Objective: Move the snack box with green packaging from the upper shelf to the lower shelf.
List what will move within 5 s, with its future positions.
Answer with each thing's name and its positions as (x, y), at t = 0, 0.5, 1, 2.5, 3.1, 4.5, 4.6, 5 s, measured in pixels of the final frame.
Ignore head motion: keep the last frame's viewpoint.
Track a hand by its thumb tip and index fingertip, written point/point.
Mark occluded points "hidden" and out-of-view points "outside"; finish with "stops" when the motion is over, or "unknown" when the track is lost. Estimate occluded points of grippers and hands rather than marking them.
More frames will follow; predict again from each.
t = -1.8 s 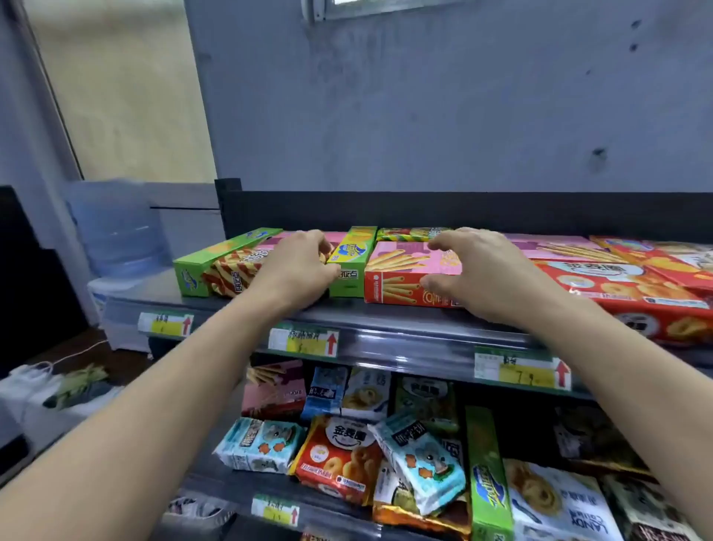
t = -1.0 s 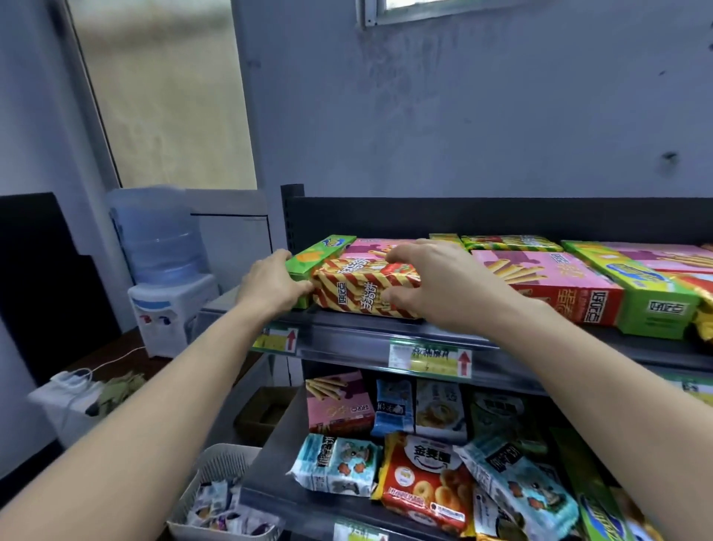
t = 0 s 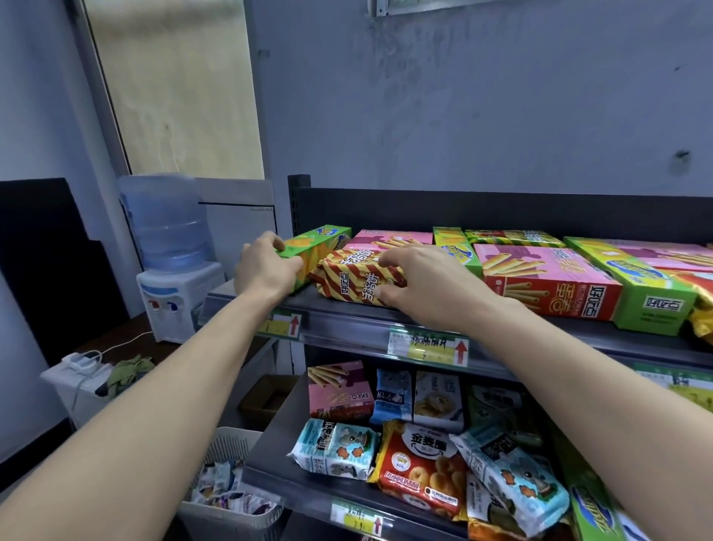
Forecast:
green Zecheese biscuit box: (312, 249) (225, 300) (212, 540) (322, 376) (348, 386) (365, 386) (370, 386) (380, 386)
left hand: (296, 254)/(283, 243) (169, 303)/(137, 265) outside/(89, 522) (286, 370)/(285, 345) (315, 385)/(311, 362) (334, 381)/(330, 361) (340, 382)/(335, 361) (351, 383)/(344, 362)
right hand: (371, 280)/(380, 261) (316, 228)/(329, 236) (278, 402)/(295, 404) (367, 418)/(364, 406) (382, 381)/(387, 385) (403, 382)/(410, 375) (408, 382)/(407, 385) (420, 378)/(420, 376)

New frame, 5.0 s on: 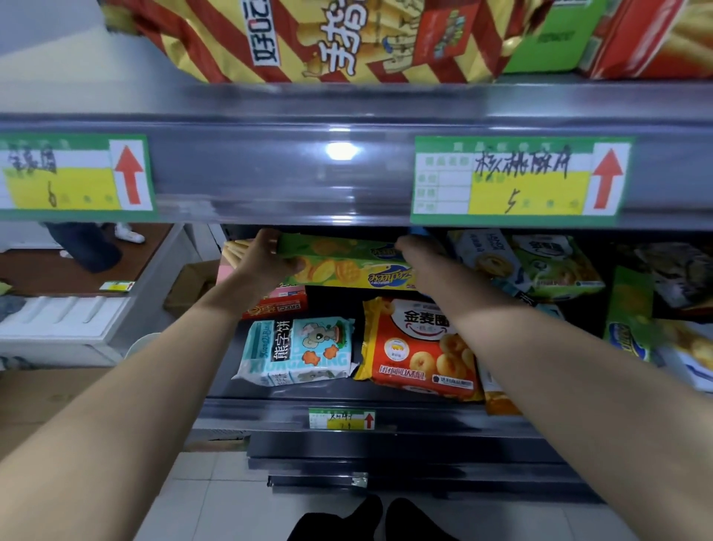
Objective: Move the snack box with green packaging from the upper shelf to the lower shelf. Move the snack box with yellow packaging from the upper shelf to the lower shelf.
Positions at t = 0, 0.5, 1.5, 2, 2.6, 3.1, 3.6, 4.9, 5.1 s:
green Zecheese biscuit box: (345, 262) (353, 272) (365, 276) (367, 276) (365, 276) (374, 279) stops
yellow and green Zecheese biscuit box: (554, 37) (554, 37) (554, 37) (554, 37) (554, 37) (554, 37) (554, 37) outside outside
left hand: (302, 265)/(286, 237) (307, 272)/(292, 245) (318, 285)/(310, 263) (308, 278)/(312, 264) (346, 295)/(350, 274) (451, 401)/(439, 353) unknown
right hand: (397, 241)/(394, 238) (391, 251)/(397, 260) (422, 269)/(426, 267) (425, 275)/(426, 267) (434, 289)/(424, 293) (534, 367)/(512, 335) unknown

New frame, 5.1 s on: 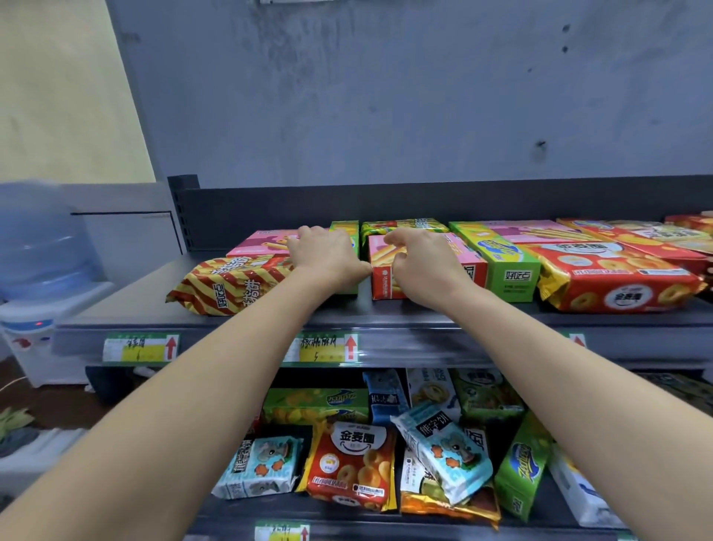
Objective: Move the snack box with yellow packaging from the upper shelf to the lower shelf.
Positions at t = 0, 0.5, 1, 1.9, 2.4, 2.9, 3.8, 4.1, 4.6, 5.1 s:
yellow and green Zecheese biscuit box: (346, 245) (335, 225) (309, 280) (316, 474) (309, 409) (276, 399) (291, 402) (305, 403) (296, 404) (311, 408)
left hand: (369, 258)/(336, 241) (327, 205)/(297, 185) (246, 305)/(236, 240) (201, 539)/(213, 464) (242, 422)/(247, 396) (216, 399)/(222, 386) (242, 412)/(241, 394) (257, 418)/(255, 401) (245, 419)/(251, 413) (264, 422)/(266, 416)
right hand: (404, 255)/(385, 234) (388, 255)/(375, 242) (404, 218)/(383, 242) (387, 446)/(396, 429) (356, 403)/(363, 408) (312, 401)/(330, 397) (329, 401)/(350, 389) (342, 396)/(355, 393) (328, 388)/(359, 382) (346, 399)/(372, 388)

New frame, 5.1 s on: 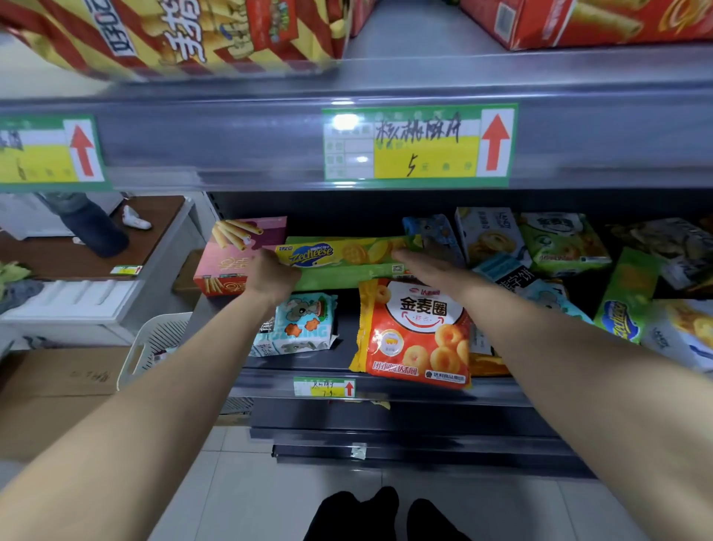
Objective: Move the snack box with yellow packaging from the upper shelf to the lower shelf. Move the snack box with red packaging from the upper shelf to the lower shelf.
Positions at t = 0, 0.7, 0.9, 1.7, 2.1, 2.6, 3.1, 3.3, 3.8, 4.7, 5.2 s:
yellow and green Zecheese biscuit box: (346, 261) (345, 274) (344, 274) (358, 272) stops
left hand: (289, 277)/(291, 270) (293, 279)/(280, 260) (286, 282)/(280, 259) (356, 304)/(360, 278) (497, 380)/(486, 298) unknown
right hand: (393, 250)/(422, 236) (399, 275)/(416, 265) (403, 278)/(411, 269) (408, 286)/(408, 283) (530, 343)/(513, 313) unknown

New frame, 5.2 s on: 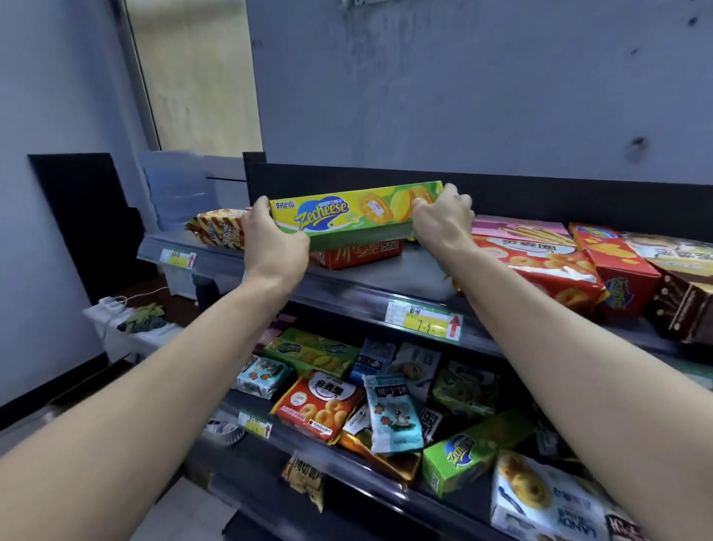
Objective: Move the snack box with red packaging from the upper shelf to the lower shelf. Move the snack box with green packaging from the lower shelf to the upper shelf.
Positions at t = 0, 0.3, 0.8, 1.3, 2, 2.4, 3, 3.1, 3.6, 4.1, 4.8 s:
yellow and green Zecheese biscuit box: (354, 215) (307, 230) (221, 300) (261, 349) (306, 348) (324, 338) (329, 337) (327, 337) stops
left hand: (302, 235)/(275, 202) (239, 238)/(209, 213) (140, 290)/(122, 271) (190, 351)/(184, 321) (250, 341)/(257, 326) (269, 333)/(277, 327) (275, 332)/(282, 317) (274, 331)/(280, 316) (263, 342)/(277, 327) (297, 339)/(319, 316) (575, 249)/(607, 229)
right hand: (424, 195)/(439, 193) (378, 214)/(394, 209) (254, 300)/(291, 291) (273, 362)/(304, 353) (323, 360)/(334, 362) (334, 352)/(350, 342) (335, 351)/(353, 333) (327, 350)/(349, 332) (288, 350)/(304, 342) (325, 337)/(347, 313) (702, 251)/outside

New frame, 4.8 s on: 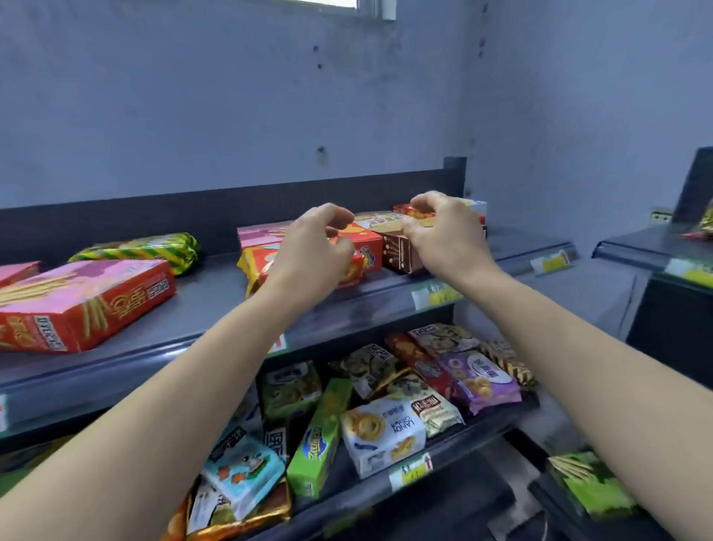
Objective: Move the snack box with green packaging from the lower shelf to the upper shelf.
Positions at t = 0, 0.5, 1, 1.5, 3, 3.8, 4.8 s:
red Zecheese biscuit box: (363, 242) (363, 242) (355, 231) (331, 245) (242, 199) outside (24, 498)
left hand: (344, 234)/(355, 214) (369, 233)/(365, 220) (376, 233)/(346, 229) (332, 249)/(315, 247) (213, 224)/(140, 184) outside outside
right hand: (403, 215)/(409, 198) (377, 204)/(376, 192) (371, 213)/(365, 202) (347, 216)/(346, 213) (310, 176)/(311, 174) outside/(88, 496) (94, 476)/(87, 480)

